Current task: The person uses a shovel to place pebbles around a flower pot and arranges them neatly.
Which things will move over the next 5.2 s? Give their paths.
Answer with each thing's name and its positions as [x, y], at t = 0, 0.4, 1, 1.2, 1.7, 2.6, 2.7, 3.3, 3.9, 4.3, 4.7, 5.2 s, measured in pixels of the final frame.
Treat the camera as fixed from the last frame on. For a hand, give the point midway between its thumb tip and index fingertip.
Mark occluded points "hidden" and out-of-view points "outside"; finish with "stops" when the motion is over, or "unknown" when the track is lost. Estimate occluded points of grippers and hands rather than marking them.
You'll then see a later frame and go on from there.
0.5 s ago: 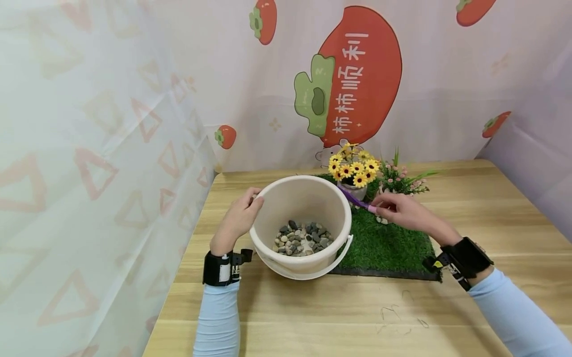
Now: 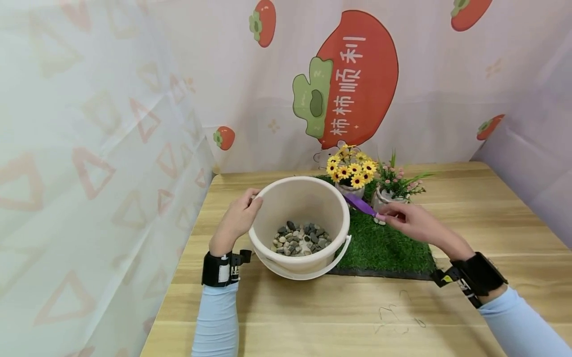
purple shovel with pink handle: [376, 215] [390, 225] [409, 232] [415, 234] [435, 231] [454, 222] [456, 223] [456, 227] stops
left hand: [259, 195] [259, 195] [259, 196] [259, 196] [259, 196] [259, 196] [258, 195] [258, 195] [254, 195] [249, 199] [243, 201] [246, 209]
right hand: [378, 218] [391, 228] [410, 237] [418, 240] [440, 238] [454, 226] [455, 226] [454, 234] [451, 239] [443, 233] [389, 198] [339, 191]

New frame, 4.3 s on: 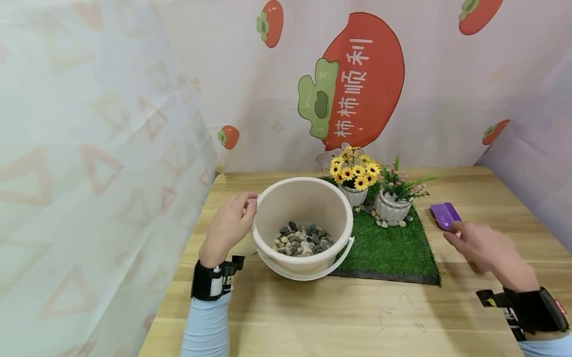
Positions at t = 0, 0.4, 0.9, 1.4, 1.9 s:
beige plastic bucket of pebbles: [302, 227] [302, 227] [304, 225] [302, 224] [275, 204]
left hand: [253, 199] [247, 200] [249, 208] [250, 207] [224, 188]
right hand: [446, 236] [392, 201] [342, 193] [335, 192] [306, 173]

